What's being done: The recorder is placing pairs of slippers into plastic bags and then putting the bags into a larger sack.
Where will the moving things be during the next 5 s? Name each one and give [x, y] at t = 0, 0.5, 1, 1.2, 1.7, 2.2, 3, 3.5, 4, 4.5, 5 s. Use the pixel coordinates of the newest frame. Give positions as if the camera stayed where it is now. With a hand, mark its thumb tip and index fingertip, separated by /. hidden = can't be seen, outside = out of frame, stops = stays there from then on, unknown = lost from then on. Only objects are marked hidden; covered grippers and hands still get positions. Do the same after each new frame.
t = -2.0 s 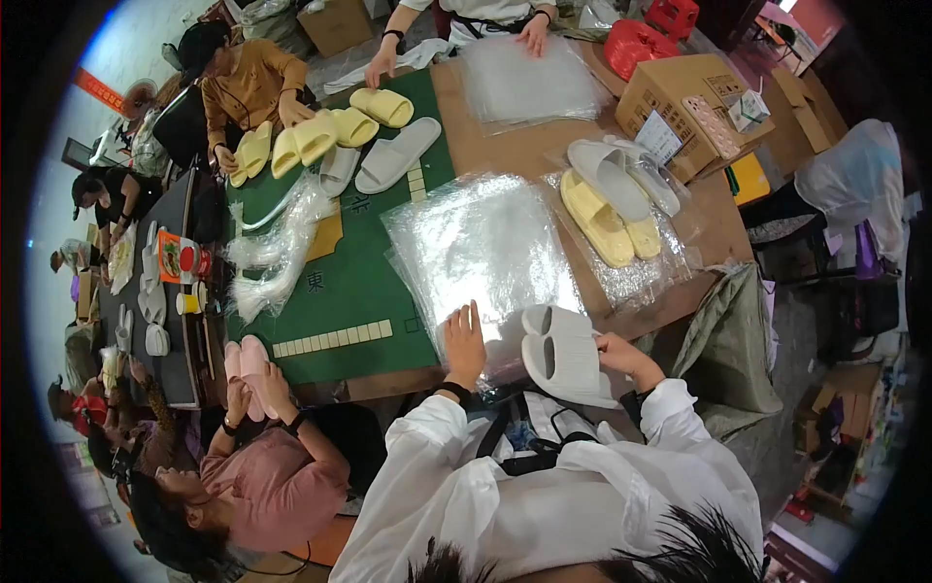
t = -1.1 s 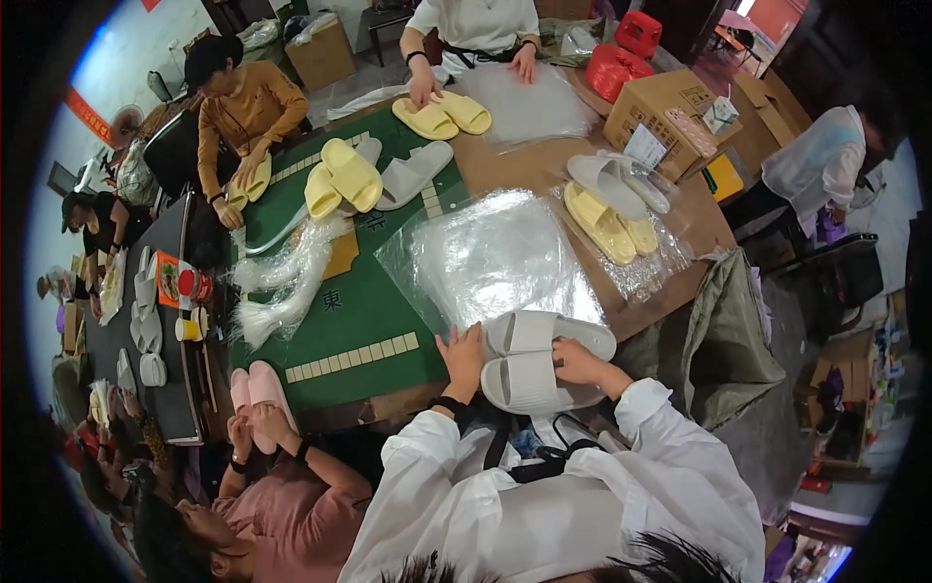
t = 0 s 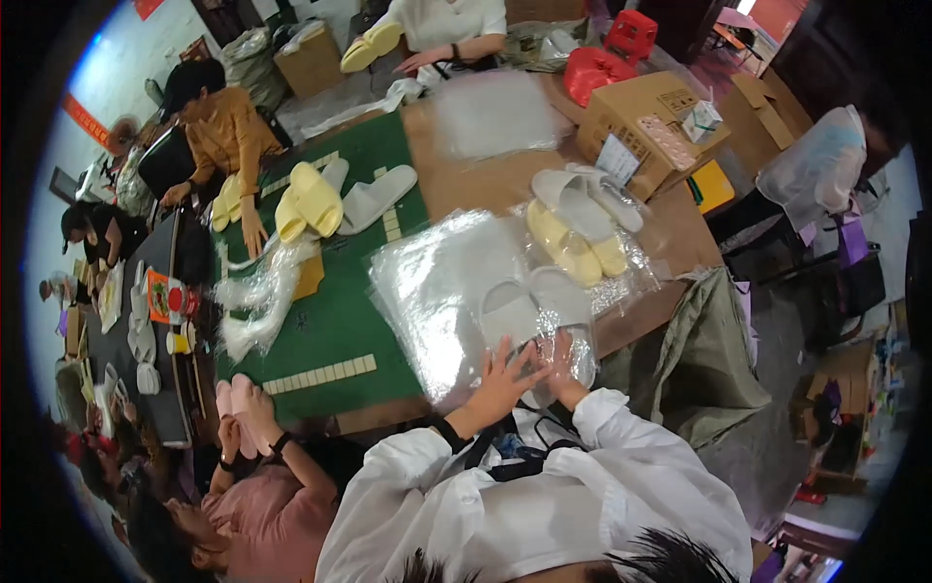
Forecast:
pair of grey slippers: [539, 324] [485, 272] [482, 283] [482, 283] [482, 283] [477, 291] [561, 258] [748, 368] [748, 405] [687, 400] [697, 413]
clear plastic bag: [517, 306] [485, 287] [482, 299] [482, 299] [482, 299] [479, 304] [557, 264] [749, 360] [751, 408] [684, 410] [695, 427]
bagged yellow slippers: [574, 245] [574, 245] [574, 245] [574, 245] [562, 243] [537, 265] [697, 328] [787, 370] [705, 429] [641, 462] [646, 477]
bagged grey slippers: [587, 201] [587, 201] [587, 201] [595, 202] [588, 209] [569, 217] [724, 311] [810, 382] hidden hidden hidden
large green sack: [702, 361] [702, 361] [702, 361] [702, 361] [702, 361] [702, 361] [702, 361] [702, 361] [604, 388] [682, 379] [676, 384]
left hand: [520, 385]/[547, 370] [529, 340]/[540, 313] [526, 383]/[528, 356] [527, 385]/[517, 357] [502, 355]/[497, 342] [519, 346]/[520, 334] [567, 297]/[578, 273] [637, 434]/[656, 418] [608, 424]/[620, 408] [605, 452]/[614, 451] [596, 430]/[605, 426]
right hand: [532, 348]/[539, 340] [519, 301]/[514, 283] [602, 233]/[606, 241] [609, 224]/[604, 231] [588, 282]/[587, 275] [574, 247]/[574, 252] [579, 271]/[583, 260] [789, 426]/[798, 421] [782, 472]/[778, 475] [701, 457]/[696, 464] [699, 478]/[704, 473]

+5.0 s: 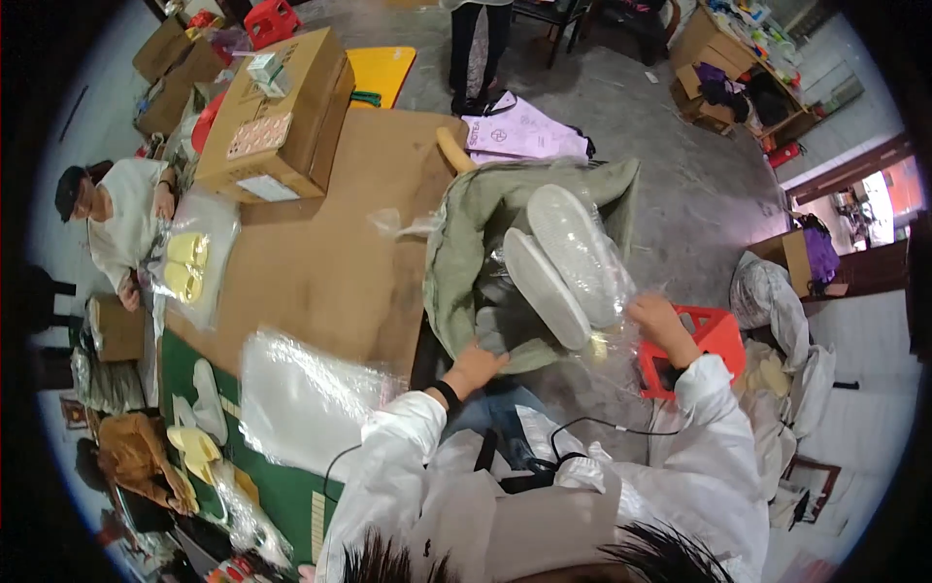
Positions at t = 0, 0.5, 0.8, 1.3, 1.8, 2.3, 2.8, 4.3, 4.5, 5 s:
pair of grey slippers: [562, 267] [504, 270] hidden hidden hidden hidden hidden hidden hidden hidden
clear plastic bag: [575, 280] [514, 268] hidden hidden hidden hidden hidden hidden hidden hidden
bagged yellow slippers: [597, 344] [575, 283] [513, 287] [513, 287] [513, 287] [513, 287] [513, 287] [513, 287] [513, 287] hidden
large green sack: [517, 262] [507, 258] [492, 266] [479, 221] [473, 204] [489, 200] [497, 192] [528, 223] [527, 234] [479, 236]
left hand: [497, 370]/[503, 355] [493, 343]/[505, 335] [483, 355]/[498, 339] [466, 340]/[474, 329] [441, 306]/[443, 300] [446, 308]/[450, 299] [449, 312]/[454, 303] [498, 331]/[503, 325] [506, 335]/[515, 324] [455, 386]/[438, 361]
right hand: [633, 315]/[633, 309] [552, 249]/[544, 237] [504, 225]/[492, 198] [479, 125]/[479, 124] [454, 131]/[462, 116] [447, 135]/[459, 127] [446, 155]/[449, 143] [505, 264]/[497, 238] [539, 316]/[560, 310] [437, 308]/[428, 298]

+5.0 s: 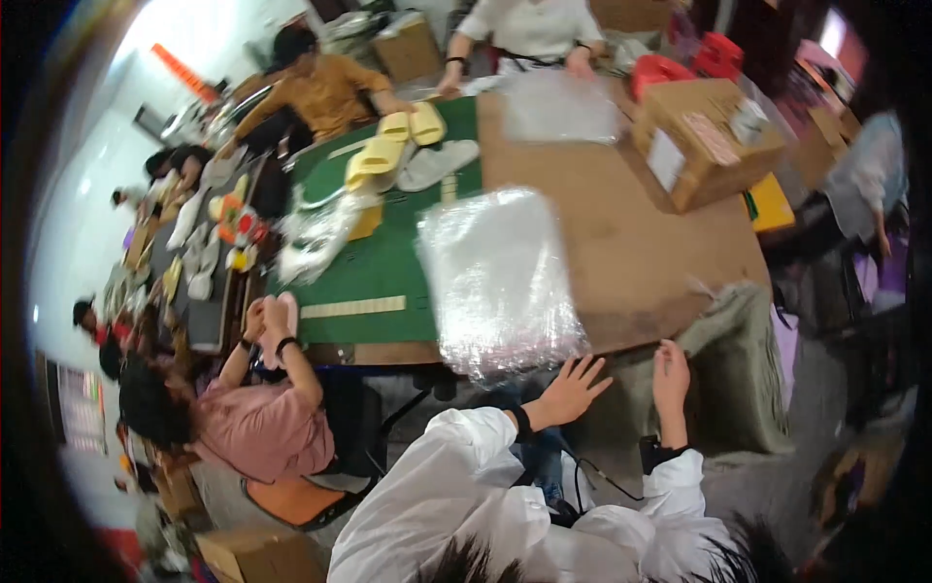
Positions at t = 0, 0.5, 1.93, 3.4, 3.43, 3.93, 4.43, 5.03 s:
pair of grey slippers: [433, 165] [433, 165] [514, 186] [533, 260] [531, 261] [533, 283] [564, 299] [573, 380]
left hand: [590, 402]/[612, 379] [455, 294]/[456, 268] [504, 221]/[497, 208] [504, 362]/[509, 350] [504, 362]/[509, 350] [503, 373]/[507, 353] [493, 363]/[502, 351] [508, 346]/[516, 324]
right hand: [659, 359]/[662, 348] [510, 347]/[511, 327] [504, 362]/[505, 336] [537, 245]/[542, 249] [539, 245]/[540, 252] [531, 296]/[547, 280] [587, 315]/[591, 311] [590, 385]/[592, 379]

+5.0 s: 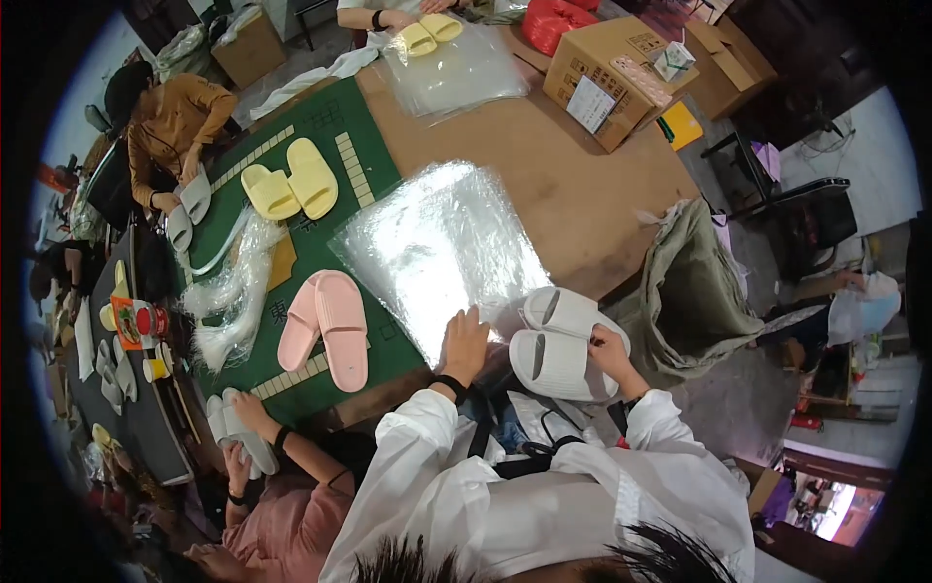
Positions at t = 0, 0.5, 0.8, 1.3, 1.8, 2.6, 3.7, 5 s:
pair of grey slippers: [568, 347] [578, 327] [570, 320] [527, 298] [523, 299] [470, 239] [566, 169] [574, 199]
clear plastic bag: [441, 259] [442, 258] [444, 255] [444, 252] [438, 263] [467, 241] [577, 178] [585, 215]
pair of pink slippers: [326, 326] [326, 326] [326, 326] [326, 326] [326, 326] [326, 326] [323, 321] [486, 272]
left hand: [486, 339]/[486, 315] [460, 310]/[460, 309] [447, 278]/[449, 280] [467, 298]/[474, 278] [491, 305]/[507, 283] [548, 320]/[570, 300] [327, 320]/[295, 343] [492, 291]/[493, 284]
right hand: [585, 345]/[585, 339] [599, 327]/[596, 320] [589, 315]/[583, 307] [539, 292]/[536, 286] [522, 315]/[528, 308] [484, 248]/[490, 237] [635, 175]/[622, 170] [531, 288]/[539, 256]

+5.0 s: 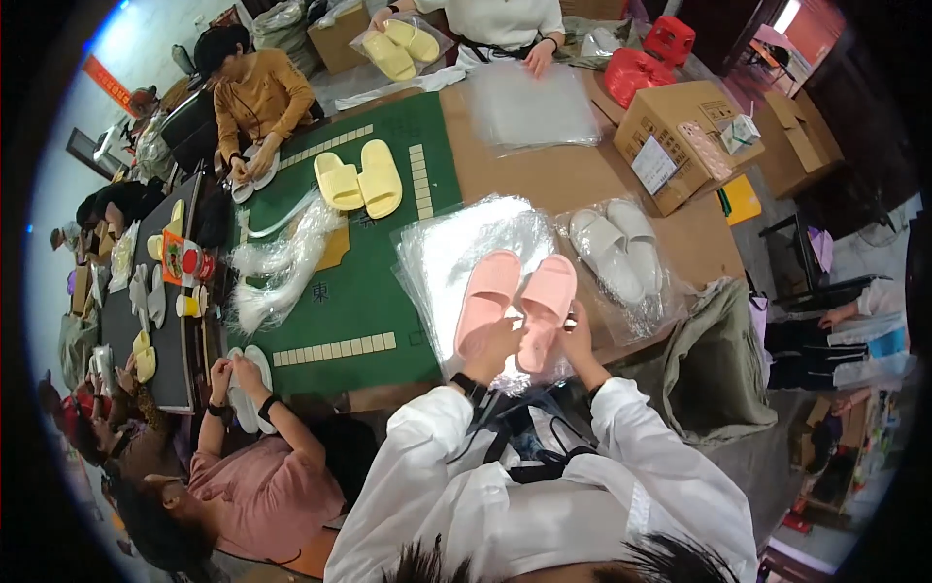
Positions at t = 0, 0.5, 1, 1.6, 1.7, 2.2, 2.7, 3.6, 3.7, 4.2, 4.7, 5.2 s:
pair of pink slippers: [515, 308] [497, 301] [498, 302] [537, 350] [550, 387] [542, 346] [507, 293] [612, 203] [631, 187] [613, 213] stops
clear plastic bag: [481, 284] [481, 284] [481, 284] [481, 284] [480, 291] [481, 299] [495, 292] [618, 219] [635, 203] [621, 235] stops
left hand: [516, 327]/[519, 319] [478, 389]/[482, 373] [484, 386]/[487, 369] [473, 351]/[488, 327] [478, 347]/[497, 319] [505, 377]/[532, 350] [517, 376]/[543, 342] [510, 369]/[524, 337] [507, 373]/[516, 343] [491, 371]/[496, 355] [413, 290]/[407, 275] [363, 215]/[369, 212]
right hand: [554, 331]/[569, 302] [491, 325]/[499, 307] [478, 322]/[481, 305] [566, 362]/[555, 351] [572, 391]/[560, 376] [535, 369]/[543, 349] [520, 331]/[524, 304] [670, 170]/[648, 157] [682, 164]/[660, 151] [577, 306]/[580, 294] [505, 371]/[494, 355] [501, 379]/[499, 358]

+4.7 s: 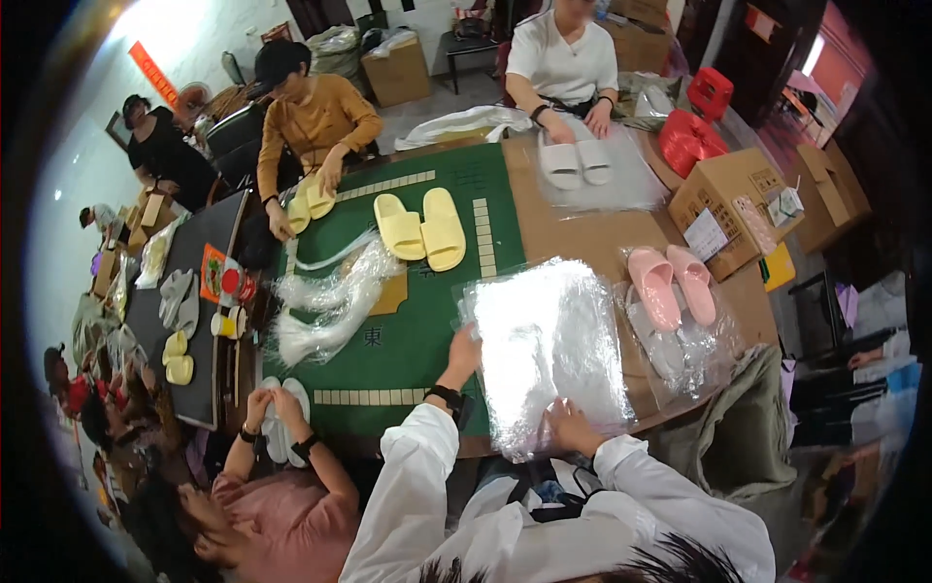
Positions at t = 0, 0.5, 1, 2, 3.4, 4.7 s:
pair of yellow slippers: [421, 227] [429, 222] [433, 219] [432, 227] [593, 397] [593, 410]
left hand: [479, 340]/[475, 324] [436, 258]/[441, 255] [439, 250]/[432, 243] [436, 250]/[430, 241] [521, 409]/[532, 398] [530, 426]/[540, 410]
right hand: [557, 428]/[548, 411] [552, 434]/[552, 414] [554, 438]/[552, 413] [556, 429]/[554, 412] [591, 369]/[599, 373] [615, 411]/[605, 398]

